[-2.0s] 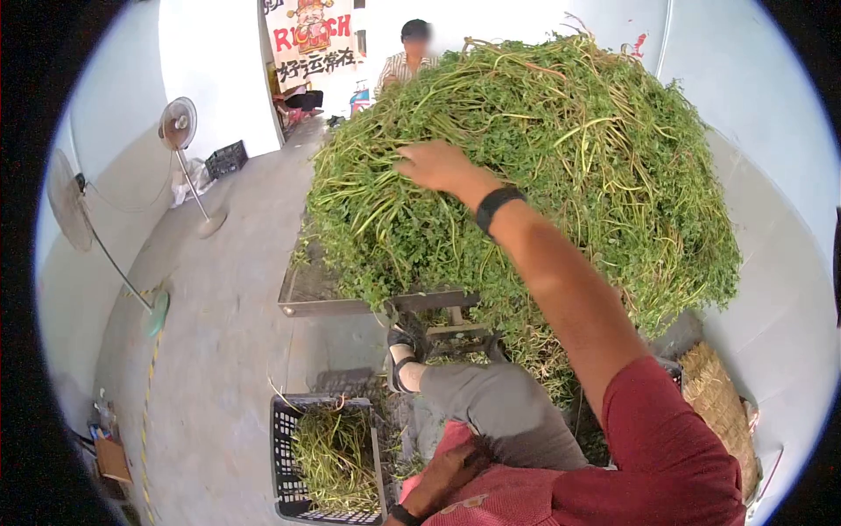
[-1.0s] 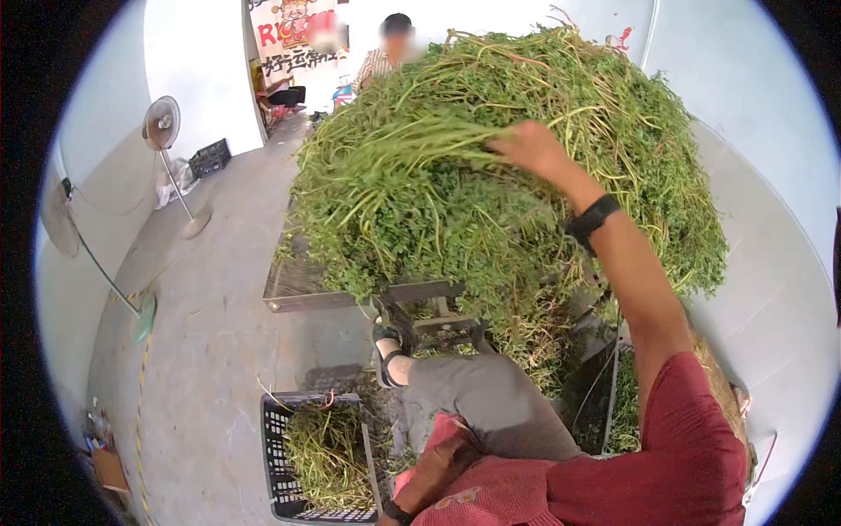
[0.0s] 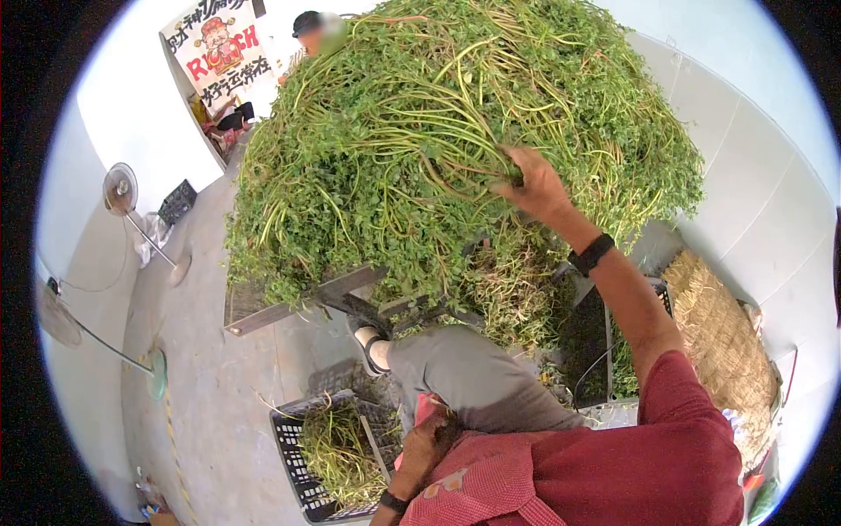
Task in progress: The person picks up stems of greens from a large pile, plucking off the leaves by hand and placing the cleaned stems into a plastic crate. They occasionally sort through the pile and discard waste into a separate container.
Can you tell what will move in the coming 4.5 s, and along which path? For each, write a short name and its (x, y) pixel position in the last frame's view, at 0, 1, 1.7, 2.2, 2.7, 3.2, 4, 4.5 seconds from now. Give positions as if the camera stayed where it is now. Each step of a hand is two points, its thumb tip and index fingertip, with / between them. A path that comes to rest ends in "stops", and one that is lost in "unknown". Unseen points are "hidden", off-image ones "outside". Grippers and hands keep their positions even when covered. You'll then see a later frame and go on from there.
bunch of long leafy green stems: (427, 139) (459, 161) stops
thin brownish sprig with small leaves: hidden (605, 144) (469, 401) (466, 409) (467, 412) (456, 412) (459, 416) (444, 445)
left hand: (453, 430)/(448, 421) (454, 430)/(449, 422) (439, 428)/(442, 416) (440, 436)/(435, 426) (464, 452)/(449, 423) (427, 445)/(426, 430) (427, 434)/(433, 423) (392, 436)/(415, 431)
right hand: (496, 175)/(508, 147) (609, 139)/(581, 132) (482, 387)/(470, 389) (465, 429)/(454, 423) (464, 416)/(458, 417) (463, 411)/(456, 408) (461, 420)/(451, 421) (487, 382)/(477, 388)

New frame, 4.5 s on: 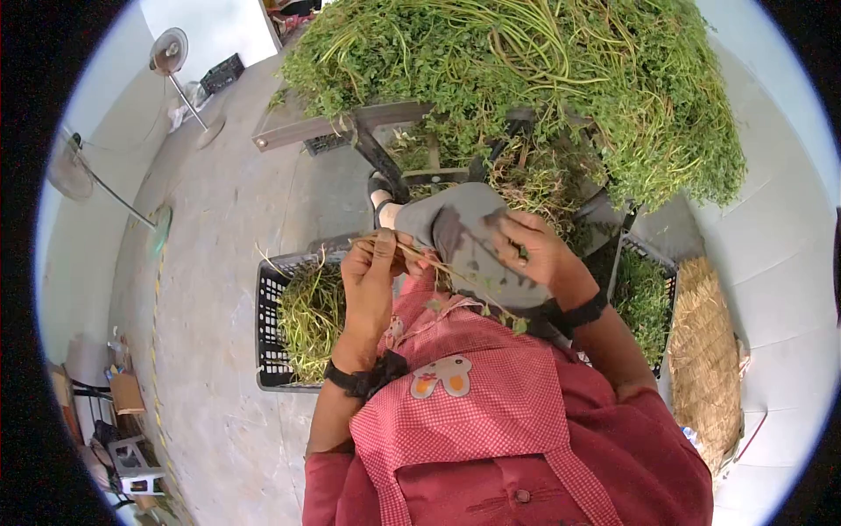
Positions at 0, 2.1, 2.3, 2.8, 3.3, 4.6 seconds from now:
thin brownish sprig with small leaves: (436, 266) (429, 255) (422, 252) (418, 253) (406, 256) (435, 266)
left hand: (387, 233)/(411, 242) (371, 242)/(392, 236) (374, 243)/(393, 243) (377, 239)/(403, 237) (348, 236)/(367, 231) (428, 249)/(435, 239)
right hand: (498, 223)/(485, 230) (457, 296)/(434, 264) (449, 302)/(433, 268) (462, 243)/(451, 256) (461, 254)/(440, 271) (652, 247)/(653, 245)

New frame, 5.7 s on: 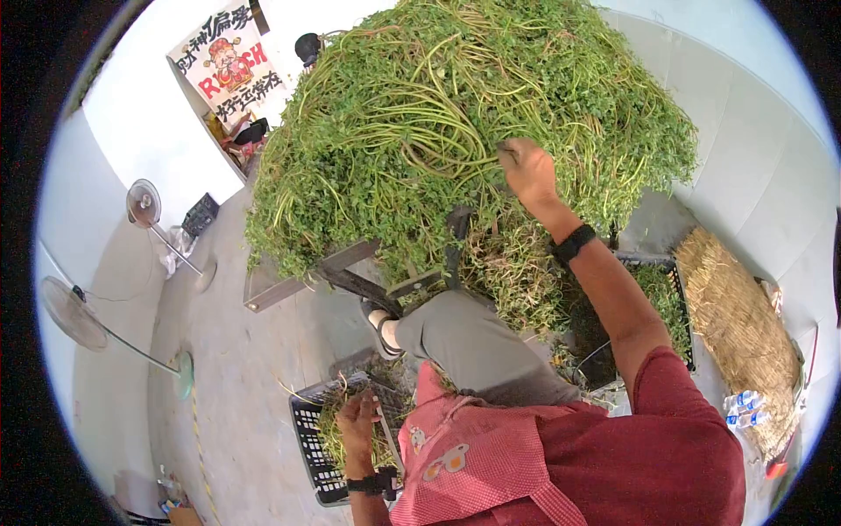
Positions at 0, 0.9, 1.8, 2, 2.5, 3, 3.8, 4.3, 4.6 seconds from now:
bunch of long leafy green stems: (424, 126) (387, 121) (401, 164) (407, 157) (406, 174) stops
branching green stalks with leafy tips: hidden hidden (386, 125) (442, 61) (426, 104) (398, 277) (294, 373) (280, 382) (279, 387)
left hand: (366, 397)/(369, 392) (377, 354)/(384, 350) (382, 194)/(384, 191) (381, 197)/(381, 197) (390, 226)/(366, 209) (311, 409)/(402, 319) (293, 363)/(316, 359) (287, 369)/(294, 363) (284, 373)/(290, 365)
right hand: (497, 155)/(501, 151) (412, 134)/(419, 132) (414, 137)/(411, 136) (483, 73)/(485, 79) (468, 97)/(463, 106) (443, 274)/(448, 280) (438, 289)/(438, 288) (428, 290)/(434, 280) (446, 288)/(447, 277)

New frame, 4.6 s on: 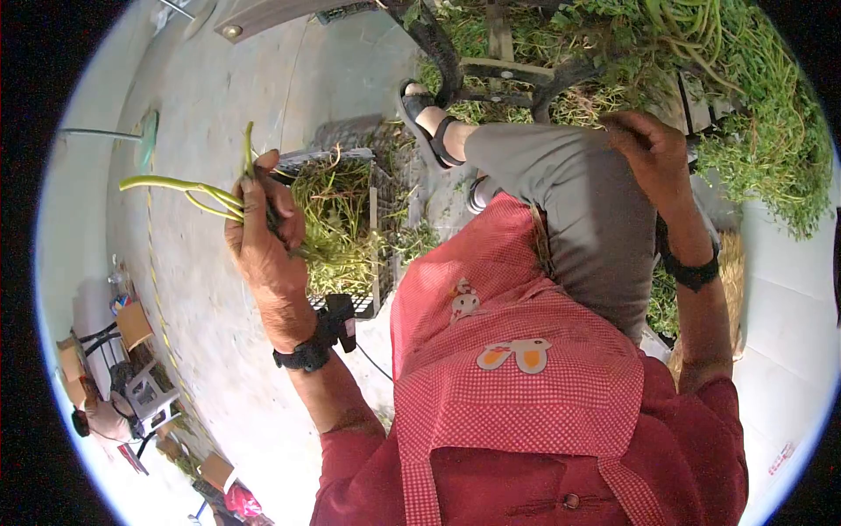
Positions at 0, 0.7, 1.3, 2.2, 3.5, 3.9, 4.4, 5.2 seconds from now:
branching green stalks with leafy tips: (239, 208) (385, 195) (618, 339) (690, 332) (612, 262) (594, 248) (615, 281) (598, 293)
left hand: (255, 178)/(272, 157) (425, 167)/(466, 166) (632, 358)/(630, 332) (679, 320)/(684, 275) (586, 228)/(599, 216) (564, 214)/(581, 206) (620, 269)/(638, 273) (623, 265)/(621, 251)
right hand: (612, 134)/(614, 118) (548, 181)/(533, 162) (702, 302)/(639, 257) (761, 326)/(708, 292) (680, 303)/(681, 271) (615, 320)/(626, 290) (653, 305)/(654, 282) (667, 293)/(660, 270)

